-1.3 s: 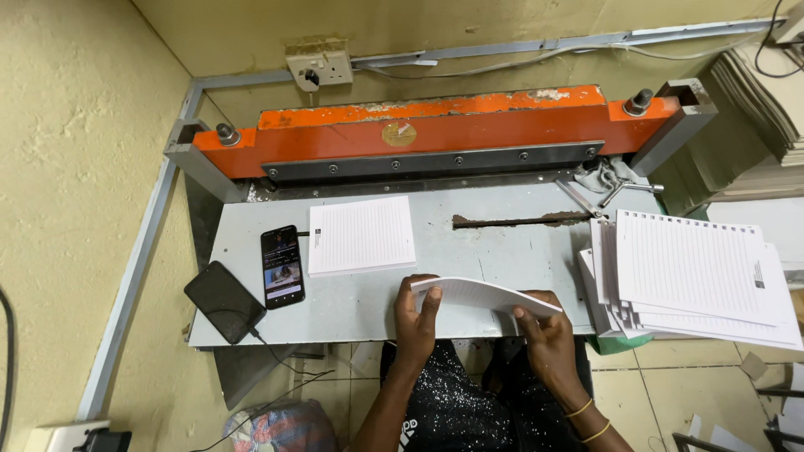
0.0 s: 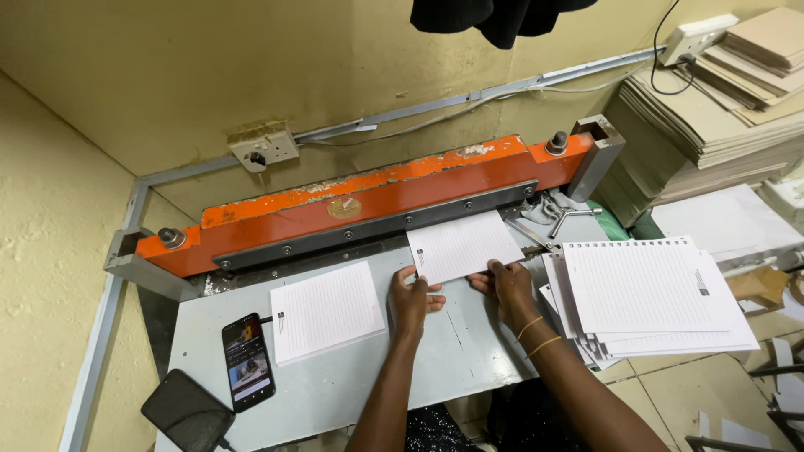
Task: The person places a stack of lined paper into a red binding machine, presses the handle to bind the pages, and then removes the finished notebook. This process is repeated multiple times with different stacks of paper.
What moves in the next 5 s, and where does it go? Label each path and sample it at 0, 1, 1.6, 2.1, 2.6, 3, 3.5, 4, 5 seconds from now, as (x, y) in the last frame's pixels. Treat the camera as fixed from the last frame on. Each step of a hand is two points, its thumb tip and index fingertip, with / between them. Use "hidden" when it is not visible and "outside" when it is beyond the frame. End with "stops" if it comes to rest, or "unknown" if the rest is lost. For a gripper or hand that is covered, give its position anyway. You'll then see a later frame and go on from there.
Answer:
thin stack of lined paper: (464, 245) (465, 243) (509, 269) (643, 282) (635, 281) stops
thin stack of lined paper: (327, 310) (327, 310) (327, 310) (322, 308) (401, 374) (448, 348) (452, 348) (463, 270) (462, 243)
left hand: (423, 286)/(416, 277) (405, 376)/(407, 364) (349, 342)/(350, 338) (346, 340)/(346, 334) (364, 398)/(353, 377) (394, 364)/(401, 346) (413, 362)/(397, 353) (428, 282)/(413, 284) (415, 286)/(407, 278)
right hand: (494, 269)/(493, 274) (495, 266)/(494, 267) (547, 281)/(552, 299) (625, 351)/(619, 319) (438, 373)/(447, 373) (490, 355)/(491, 358) (487, 363)/(491, 372) (496, 302)/(492, 311) (490, 264)/(489, 265)

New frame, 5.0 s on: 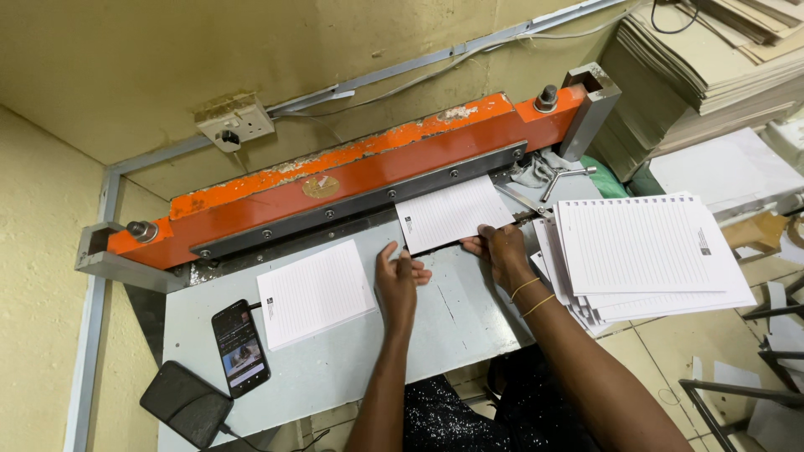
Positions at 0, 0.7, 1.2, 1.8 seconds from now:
thin stack of lined paper: (454, 213) (451, 228) (646, 201) (625, 247)
thin stack of lined paper: (315, 293) (315, 293) (315, 286) (352, 330)
left hand: (407, 261)/(399, 253) (336, 330)/(336, 327) (328, 329)/(339, 316) (356, 377)/(366, 364)
right hand: (484, 234)/(484, 234) (486, 240)/(486, 245) (656, 279)/(639, 259) (413, 333)/(403, 349)

